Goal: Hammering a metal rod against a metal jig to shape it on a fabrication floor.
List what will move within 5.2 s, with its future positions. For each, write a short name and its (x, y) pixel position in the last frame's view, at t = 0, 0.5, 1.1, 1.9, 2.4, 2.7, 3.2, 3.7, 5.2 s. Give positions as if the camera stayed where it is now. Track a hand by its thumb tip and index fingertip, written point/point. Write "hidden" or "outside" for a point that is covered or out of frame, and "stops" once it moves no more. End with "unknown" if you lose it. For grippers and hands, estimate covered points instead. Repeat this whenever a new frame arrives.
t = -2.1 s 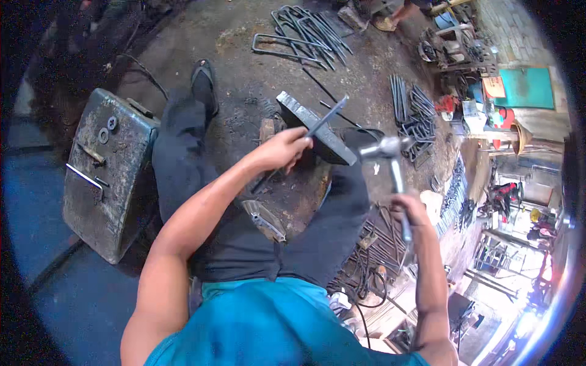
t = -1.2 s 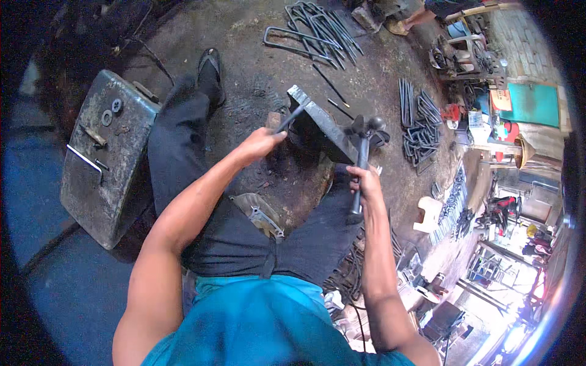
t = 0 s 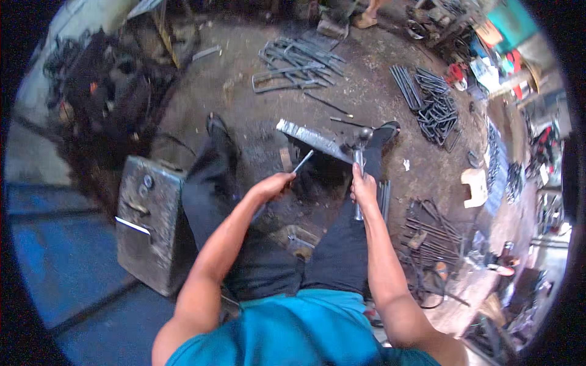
ball-peen hammer with metal handle: (360, 160) (358, 168) (347, 174) (354, 181) (350, 170) (361, 168) (337, 171) (337, 169) (348, 178)
straight steel rod: (285, 182) (300, 172) (302, 158) (281, 158) stops
left hand: (289, 174)/(289, 186) (313, 166)/(307, 176) (315, 155)/(307, 164) (304, 153)/(292, 158) (306, 158)/(294, 163) (306, 161)/(294, 164) (306, 158)/(295, 161) (306, 152)/(296, 156) (305, 158)/(295, 159)
right hand: (353, 162)/(352, 181) (358, 168)/(347, 183) (348, 174)/(338, 183) (345, 184)/(349, 187) (358, 158)/(346, 174) (357, 162)/(345, 175) (345, 159)/(334, 180) (338, 161)/(333, 179) (351, 162)/(345, 182)

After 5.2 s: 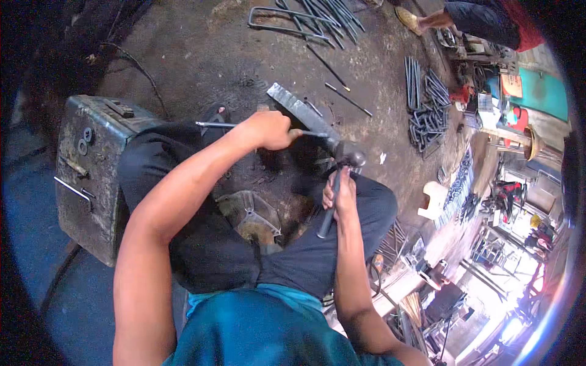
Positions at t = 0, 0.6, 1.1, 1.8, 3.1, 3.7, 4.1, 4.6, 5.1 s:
ball-peen hammer with metal handle: (339, 178) (397, 175) (393, 185) (387, 152) (369, 176) (348, 170) (511, 218) (337, 192) (296, 184)
straight steel rod: (263, 129) (264, 129) (265, 128) (253, 132) (265, 134) (265, 136) (264, 137) (248, 143) (344, 200)
left hand: (295, 135)/(281, 130) (298, 135)/(280, 134) (297, 134)/(280, 134) (293, 130)/(279, 131) (288, 141)/(276, 138) (288, 142)/(278, 138) (286, 141)/(277, 136) (274, 148)/(265, 142) (376, 151)/(365, 169)
right hand: (349, 163)/(332, 180) (397, 172)/(365, 180) (391, 180)/(358, 188) (426, 148)/(383, 164) (389, 156)/(362, 175) (361, 154)/(340, 173) (518, 229)/(483, 197) (346, 183)/(333, 197) (292, 177)/(290, 180)

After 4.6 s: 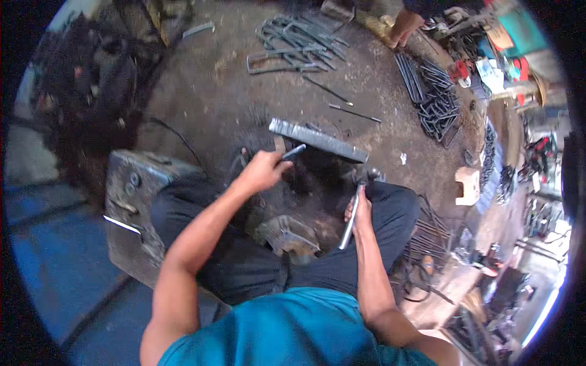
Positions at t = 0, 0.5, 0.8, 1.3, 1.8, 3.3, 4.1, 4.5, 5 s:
ball-peen hammer with metal handle: (358, 197) (319, 196) (304, 183) (291, 171) (296, 163) hidden (341, 197) stops
straight steel rod: (268, 167) (332, 183) (281, 156) (257, 178) (239, 177) (309, 161) (340, 165) (432, 179) (374, 190)
left hand: (290, 166)/(282, 164) (339, 136)/(341, 154) (226, 96)/(243, 125) (168, 108)/(217, 152) (139, 122)/(182, 139) (229, 122)/(244, 117) (330, 139)/(329, 123) (311, 148)/(304, 136) (313, 152)/(307, 142)
right hand: (363, 186)/(355, 202) (318, 194)/(316, 196) (303, 187)/(302, 191) (302, 175)/(299, 172) (298, 152)/(298, 155) (391, 172)/(360, 162) (343, 192)/(342, 192) (394, 193)/(383, 199) (334, 225)/(331, 233)

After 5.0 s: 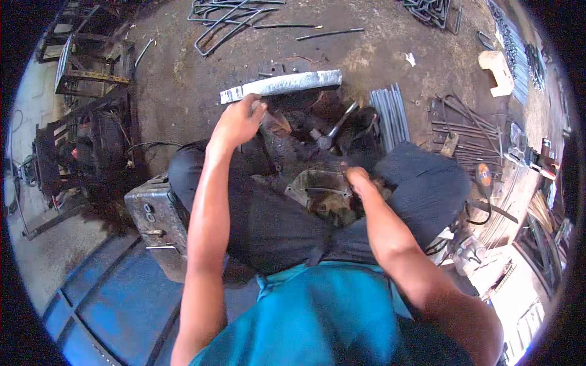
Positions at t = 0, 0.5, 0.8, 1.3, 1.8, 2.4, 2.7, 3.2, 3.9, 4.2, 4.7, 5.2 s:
straight steel rod: (371, 105) (330, 136) (302, 136) (274, 120) (240, 139) (234, 134) (250, 122) (226, 98) (232, 99) (223, 93) (213, 61) (196, 50)
left hand: (262, 105)/(256, 97) (252, 119)/(247, 112) (238, 117)/(235, 115) (219, 109)/(230, 92) (158, 120)/(157, 99) (149, 150)/(143, 141) (142, 160)/(137, 151) (113, 184)/(110, 172) (191, 133)/(180, 119) (191, 118)/(185, 117) (183, 86)/(179, 76) (176, 69)/(169, 63)
right hand: (350, 162)/(352, 172) (343, 156)/(345, 167) (321, 152)/(328, 166) (318, 127)/(301, 167) (325, 150)/(249, 178) (365, 130)/(301, 131) (421, 132)/(381, 129) (468, 89)/(435, 61) (314, 89)/(293, 99) (290, 73)/(281, 89) (274, 35)/(264, 49) (253, 18)/(245, 28)

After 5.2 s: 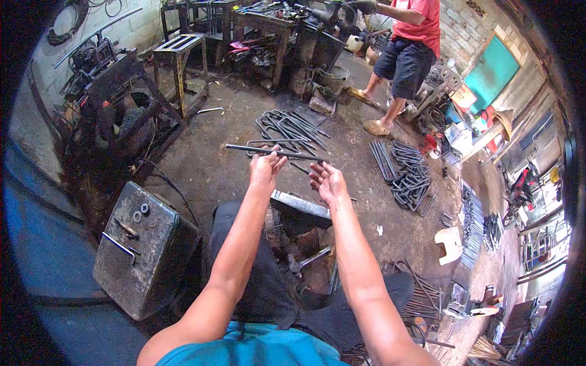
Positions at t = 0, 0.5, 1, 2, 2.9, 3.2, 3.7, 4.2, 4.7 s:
straight steel rod: (276, 153) (273, 149) (272, 155) hidden (256, 210) stops
left hand: (274, 154)/(269, 146) (274, 151)/(269, 146) (265, 156)/(268, 153) (282, 171)/(289, 170) (347, 206)/(343, 204) (335, 218)/(331, 213) (338, 219)/(335, 216) (335, 223)/(332, 221) (334, 222)/(332, 220)
right hand: (326, 162)/(318, 164) (324, 160)/(317, 160) (319, 153)/(310, 155) (318, 164)/(309, 166) (379, 225)/(371, 226) (362, 255)/(357, 258) (338, 276)/(343, 279) (341, 278)/(350, 276) (342, 274)/(343, 275)

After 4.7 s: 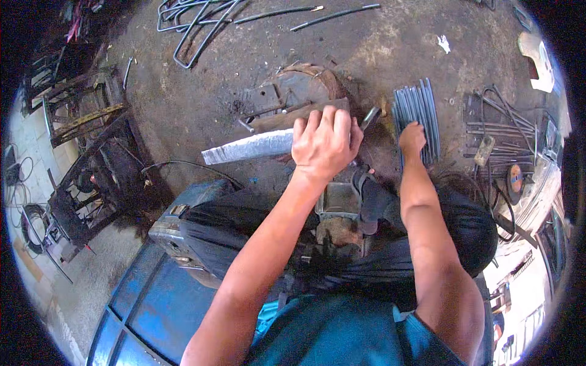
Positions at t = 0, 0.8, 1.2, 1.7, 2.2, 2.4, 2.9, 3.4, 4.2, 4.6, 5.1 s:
straight steel rod: (409, 137) (397, 84) (346, 153) (249, 316) outside outside (114, 346) (135, 341) (136, 332) (135, 328) (134, 323)
left hand: (347, 123)/(338, 126) (357, 135)/(342, 107) (320, 184)/(315, 153) (253, 240)/(278, 237) (194, 314)/(203, 301) (137, 340)/(138, 337) (117, 327)/(107, 337) (126, 311)/(122, 305) (132, 308)/(125, 299) (127, 308)/(123, 293) (128, 301)/(127, 286)
right hand: (409, 129)/(412, 127) (370, 87)/(372, 94) (337, 117)/(343, 158) unknown

